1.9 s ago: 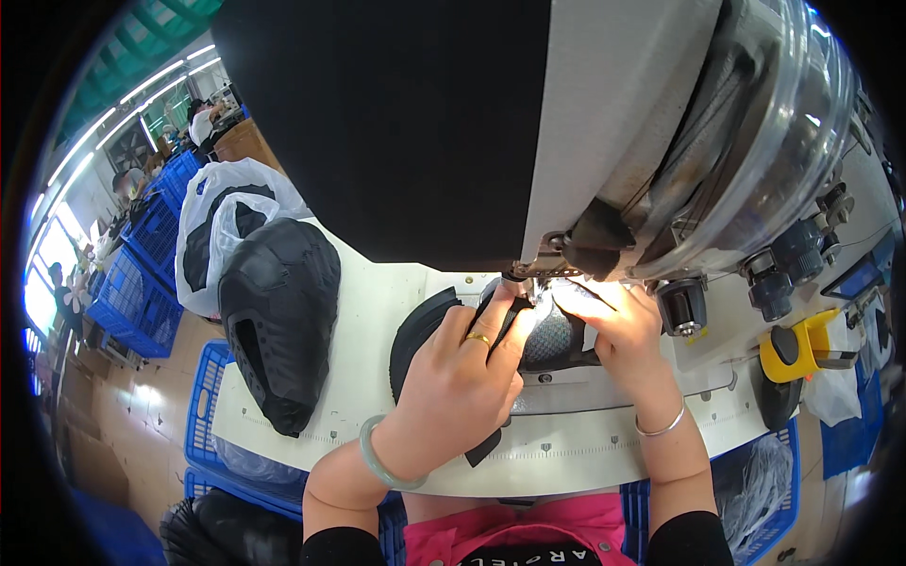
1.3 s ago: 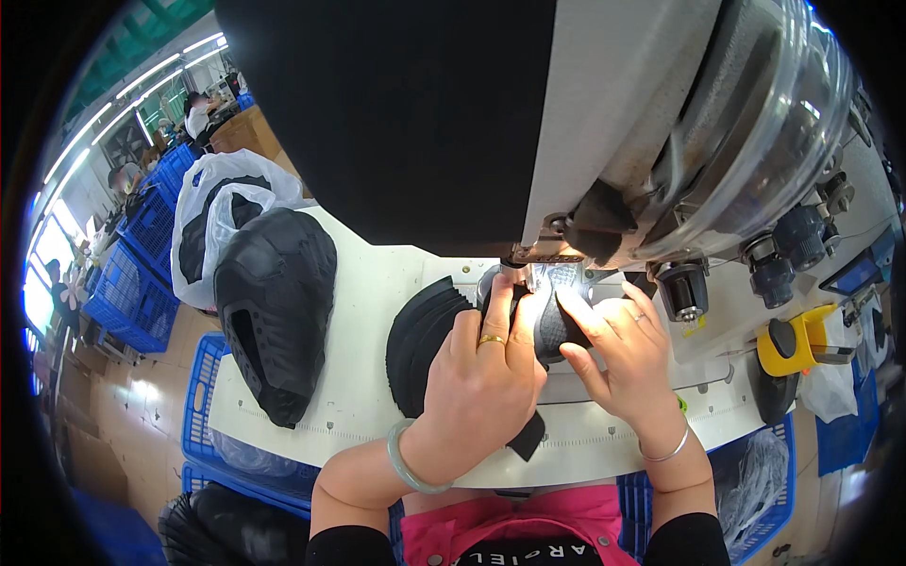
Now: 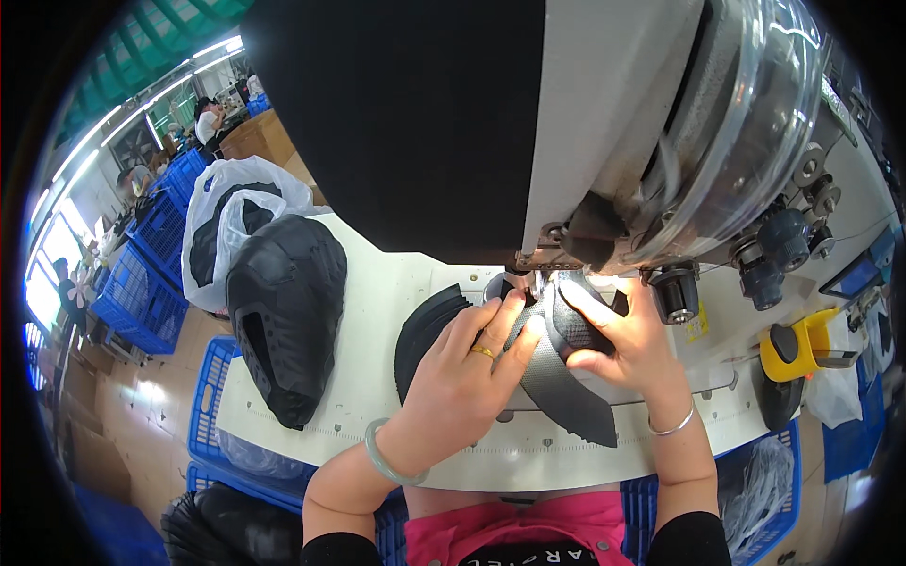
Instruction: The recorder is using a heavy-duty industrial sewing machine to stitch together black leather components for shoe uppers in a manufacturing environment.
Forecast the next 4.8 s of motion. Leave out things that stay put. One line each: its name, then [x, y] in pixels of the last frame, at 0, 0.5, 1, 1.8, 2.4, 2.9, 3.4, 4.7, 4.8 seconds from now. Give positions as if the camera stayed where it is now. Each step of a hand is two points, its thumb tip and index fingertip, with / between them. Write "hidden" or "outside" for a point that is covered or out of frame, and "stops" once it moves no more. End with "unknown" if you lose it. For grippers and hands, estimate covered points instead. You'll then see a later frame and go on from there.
black leather shoe upper: [578, 320] [574, 297] [574, 300] [574, 299] [576, 296] [571, 294] [585, 295] stops
curved black strip with grey backing: [561, 388] [568, 348] [570, 370] [571, 369] [573, 355] [571, 356] [560, 331] [559, 349] [557, 335]
left hand: [502, 366]/[532, 326] [494, 346]/[527, 311] [512, 353]/[532, 320] [511, 350]/[533, 316] [515, 341]/[532, 313] [506, 352]/[535, 314] [513, 334]/[531, 305] [508, 351]/[536, 314] [510, 334]/[532, 307]
right hand: [567, 351]/[571, 302] [578, 349]/[565, 329] [577, 382]/[569, 354] [565, 360]/[573, 343] [577, 353]/[563, 329] [571, 362]/[560, 328] [573, 358]/[552, 325] [568, 363]/[552, 319] [567, 362]/[548, 322]

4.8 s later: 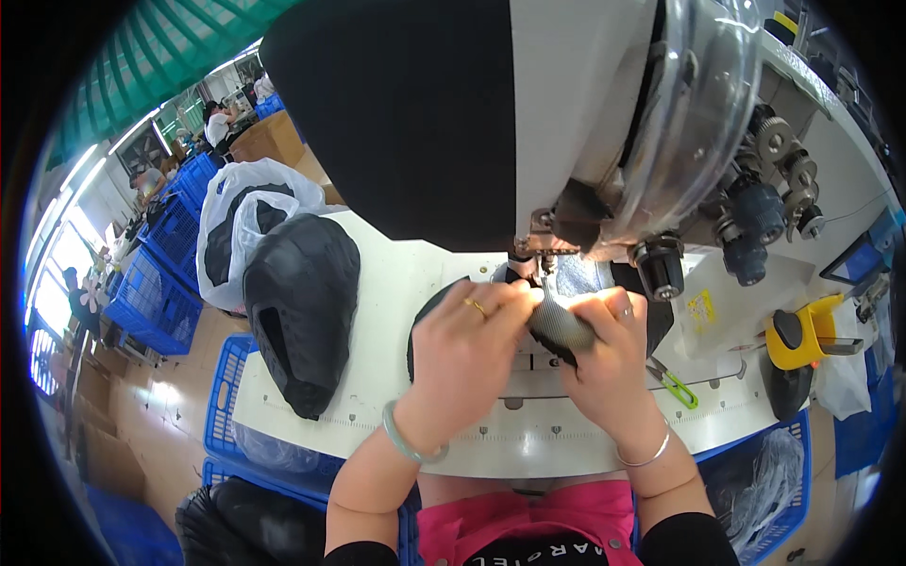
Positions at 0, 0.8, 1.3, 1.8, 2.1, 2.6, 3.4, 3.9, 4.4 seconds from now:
curved black strip with grey backing: [558, 323] [560, 341] [557, 337] [558, 333] [552, 323] [552, 340] [552, 333] [555, 324] [548, 336]
left hand: [513, 322]/[532, 295] [509, 349]/[535, 315] [506, 339]/[533, 303] [510, 336]/[535, 302] [519, 300]/[526, 285] [508, 335]/[529, 312] [514, 337]/[533, 307] [521, 326]/[533, 302] [513, 336]/[531, 310]
right hand: [569, 349]/[550, 310] [573, 362]/[555, 323] [571, 355]/[553, 320] [570, 347]/[554, 319] [541, 338]/[543, 313] [567, 359]/[556, 340] [557, 354]/[552, 334] [547, 351]/[548, 331] [558, 357]/[558, 344]

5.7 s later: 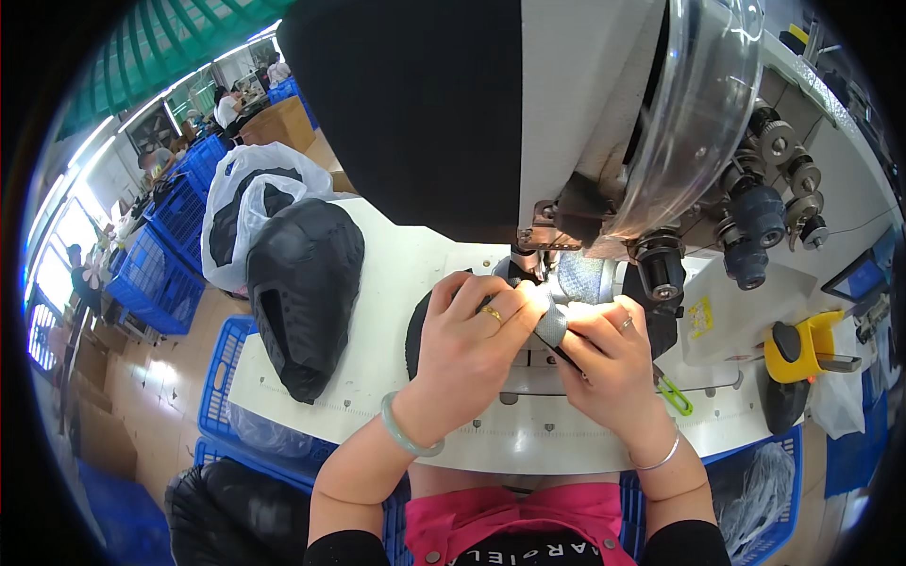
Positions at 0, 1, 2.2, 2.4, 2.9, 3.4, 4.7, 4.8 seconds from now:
black leather shoe upper: [589, 286] [601, 298] [616, 303] [617, 306] [613, 305] [615, 304] [611, 301] [607, 302]
curved black strip with grey backing: [549, 325] [545, 310] [543, 295] [543, 299] [537, 294] [542, 289] [543, 286] [536, 285]
left hand: [514, 334]/[534, 305] [518, 326]/[539, 298] [515, 311]/[531, 291] [507, 316]/[533, 299] [509, 307]/[532, 289] [519, 303]/[531, 292] [511, 294]/[529, 286] [509, 297]/[528, 286]
right hand: [564, 349]/[555, 339] [578, 333]/[575, 289] [558, 335]/[566, 282] [559, 335]/[570, 281] [554, 323]/[570, 273] [561, 322]/[571, 271] [561, 306]/[574, 279] [567, 304]/[573, 261]

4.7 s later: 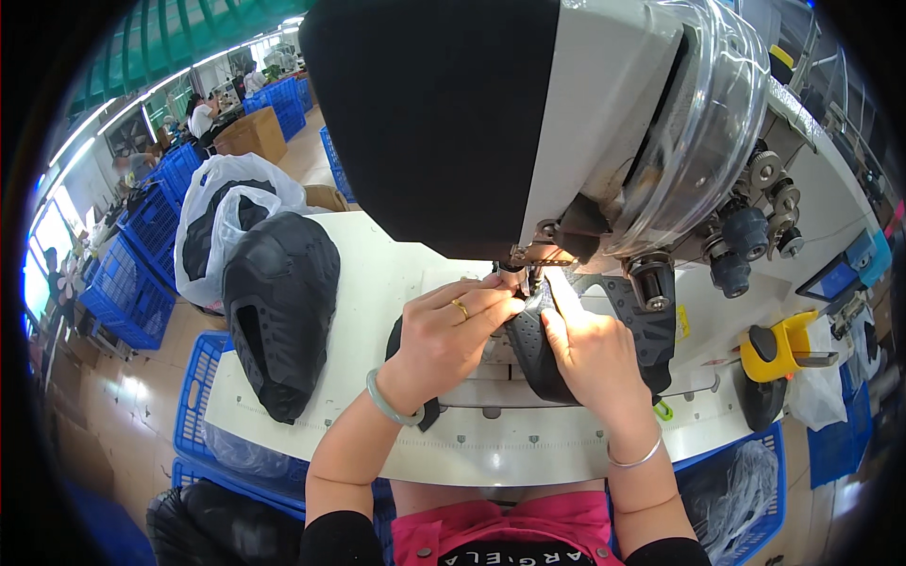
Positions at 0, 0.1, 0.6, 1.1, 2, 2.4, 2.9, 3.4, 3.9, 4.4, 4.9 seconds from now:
black leather shoe upper: [592, 314] [588, 315] [571, 327] [573, 329] [565, 318] [563, 320] [581, 296] [579, 292] [561, 290] [546, 282] [383, 272]
left hand: [493, 310]/[512, 302] [492, 313]/[511, 302] [500, 304]/[511, 292] [497, 316]/[516, 305] [508, 319]/[518, 305] [500, 321]/[511, 303] [506, 349]/[518, 312] [508, 347]/[518, 308] [507, 334]/[514, 304] [496, 253]/[499, 237] [346, 242]/[340, 223]
right hand: [542, 321]/[553, 294] [547, 319]/[552, 276] [553, 318]/[549, 278] [556, 313]/[551, 284] [552, 298]/[557, 280] [538, 299]/[548, 288] [553, 334]/[541, 306] [563, 319]/[551, 316] [565, 313]/[549, 303] [582, 308]/[557, 287] [523, 354]/[501, 322]

